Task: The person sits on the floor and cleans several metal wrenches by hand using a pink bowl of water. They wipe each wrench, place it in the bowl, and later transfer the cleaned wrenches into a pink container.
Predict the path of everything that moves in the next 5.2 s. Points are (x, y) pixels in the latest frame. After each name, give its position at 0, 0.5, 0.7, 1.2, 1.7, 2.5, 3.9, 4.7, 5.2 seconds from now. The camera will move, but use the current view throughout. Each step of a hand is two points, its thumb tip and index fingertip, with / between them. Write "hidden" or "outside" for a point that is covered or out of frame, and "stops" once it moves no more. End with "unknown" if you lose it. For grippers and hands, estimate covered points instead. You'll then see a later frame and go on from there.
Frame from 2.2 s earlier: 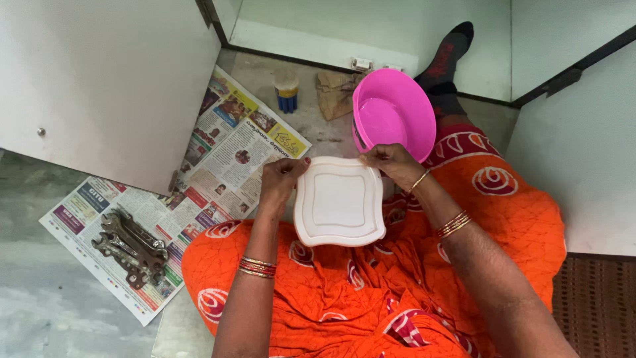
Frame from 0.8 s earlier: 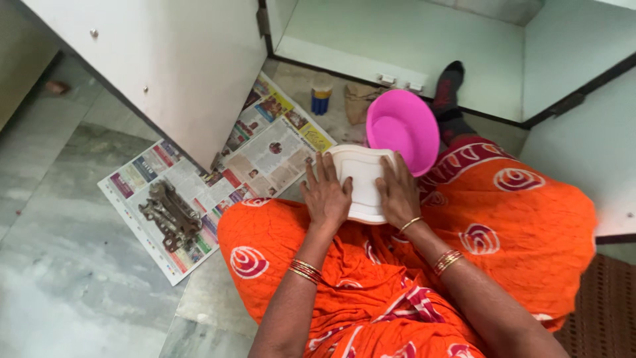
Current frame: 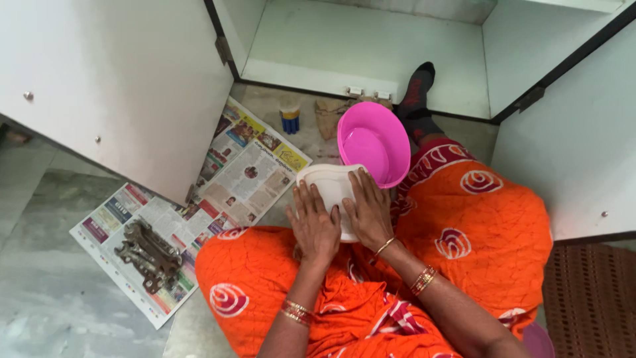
orange container with white lid: (334, 204) (332, 201) (330, 203) (326, 206) (327, 204) (330, 197) outside outside outside
left hand: (335, 207)/(311, 186) (306, 195)/(287, 180) (288, 193)/(289, 178) (292, 207)/(299, 205) (298, 203)/(309, 203) (317, 193)/(311, 177) outside outside outside
right hand: (346, 201)/(354, 174) (335, 157)/(334, 143) (364, 164)/(355, 154) (343, 235)/(340, 225) (337, 244)/(332, 221) (361, 213)/(359, 191) outside outside outside

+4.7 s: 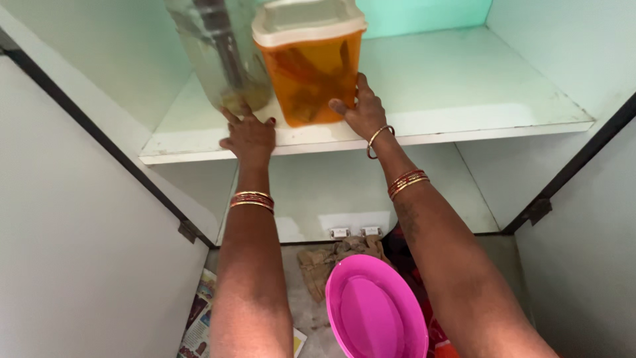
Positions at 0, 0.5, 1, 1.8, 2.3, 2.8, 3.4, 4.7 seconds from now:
orange container with white lid: (311, 66) (307, 82) hidden hidden hidden hidden hidden hidden
pink plastic bowl: (376, 312) (376, 312) (376, 312) (376, 312) (343, 337) outside outside outside
beige cloth rag: (328, 261) (328, 261) (328, 261) (328, 261) (328, 261) (328, 261) (328, 261) (308, 277)
left hand: (273, 120)/(239, 97) (294, 140)/(279, 119) (297, 148)/(288, 137) (302, 276)/(284, 250) outside outside outside outside
right hand: (329, 102)/(350, 75) (328, 118)/(342, 97) (321, 133)/(337, 132) (332, 246)/(326, 221) (385, 345)/(384, 316) outside/(363, 337) outside (304, 307)/(310, 299)

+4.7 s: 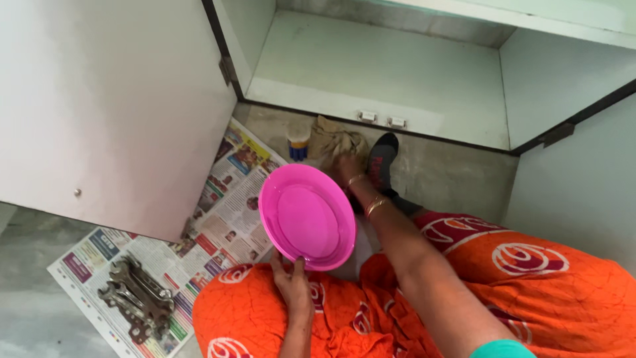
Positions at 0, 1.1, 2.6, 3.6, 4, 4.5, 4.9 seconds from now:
pink plastic bowl: (307, 217) (300, 236) (324, 229) (278, 240) (295, 217) stops
beige cloth rag: (338, 142) (449, 113) stops
small blue case with yellowish cap: (298, 141) (298, 141) (298, 141) (298, 141) (298, 141) (311, 132) (312, 128)
left hand: (301, 258)/(279, 244) (293, 267)/(269, 253) (337, 300)/(333, 295) (308, 266)/(304, 264) (290, 160)/(292, 154) (305, 153)/(301, 140) (311, 147)/(303, 136)
right hand: (330, 164)/(336, 159) (375, 246)/(368, 235) (357, 218)/(359, 212) (314, 213)/(313, 216) (325, 165)/(321, 158) (310, 154)/(311, 134) (310, 142)/(309, 124)

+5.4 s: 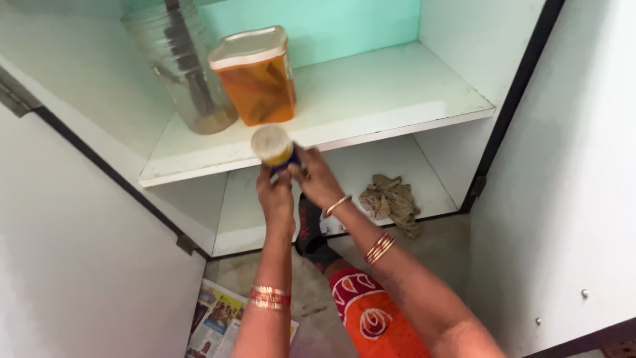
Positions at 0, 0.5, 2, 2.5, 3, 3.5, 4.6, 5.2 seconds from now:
small blue case with yellowish cap: (276, 152) (313, 105) (312, 79) (316, 80) (316, 80) (316, 80) hidden hidden
left hand: (286, 172)/(275, 158) (317, 130)/(301, 109) (336, 146)/(323, 126) (329, 155)/(314, 132) (315, 127)/(301, 116) (316, 146)/(308, 133) outside outside
right hand: (291, 169)/(295, 145) (319, 120)/(325, 100) (325, 118)/(320, 96) (320, 129)/(318, 107) (315, 116)/(315, 96) (319, 128)/(318, 109) outside/(275, 353) outside

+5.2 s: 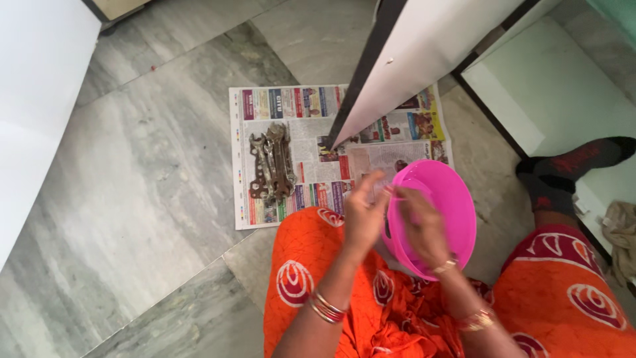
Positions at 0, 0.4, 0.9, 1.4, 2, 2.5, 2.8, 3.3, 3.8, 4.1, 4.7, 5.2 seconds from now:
large open-ended metal wrench: hidden (278, 156) (281, 159) (288, 159) (380, 184) (439, 212) (432, 223) (421, 212) stops
left hand: (388, 190)/(381, 175) (267, 173)/(267, 167) (285, 171)/(276, 167) (298, 170)/(302, 169) (399, 216)/(382, 192) (464, 256)/(449, 226) (466, 249)/(443, 228) (458, 242)/(442, 230) (466, 244)/(453, 239) (467, 243)/(442, 219) (437, 224)/(408, 195) (344, 182)/(330, 168)
right hand: (401, 206)/(395, 191) (291, 179)/(287, 170) (287, 183)/(284, 173) (300, 184)/(298, 167) (398, 218)/(389, 194) (453, 251)/(446, 232) (451, 245)/(440, 230) (417, 251)/(422, 232) (453, 256)/(435, 224) (458, 254)/(436, 222) (433, 231)/(402, 200) (329, 195)/(326, 177)

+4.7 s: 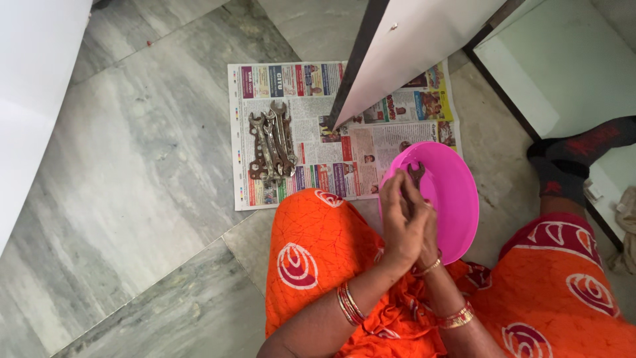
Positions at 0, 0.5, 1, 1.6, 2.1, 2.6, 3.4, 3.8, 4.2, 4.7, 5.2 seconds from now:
small bunch of metal wrenches: hidden (272, 143) (272, 143) (277, 143) (279, 142) (291, 132) (448, 191) (439, 196) (437, 198) (433, 196) (443, 196)
left hand: (429, 200)/(402, 171) (336, 155)/(323, 140) (258, 152)/(264, 147) (272, 151)/(276, 151) (280, 156)/(281, 150) (298, 153)/(294, 141) (443, 213)/(447, 202) (440, 217)/(446, 207) (444, 221)/(440, 202) (441, 224)/(440, 209) (442, 225)/(434, 201)
right hand: (426, 208)/(396, 176) (321, 169)/(320, 151) (296, 162)/(292, 148) (285, 174)/(279, 157) (291, 169)/(284, 152) (307, 163)/(302, 145) (449, 223)/(449, 207) (445, 219)/(442, 207) (442, 221)/(439, 209) (441, 221)/(436, 212) (441, 227)/(437, 215)

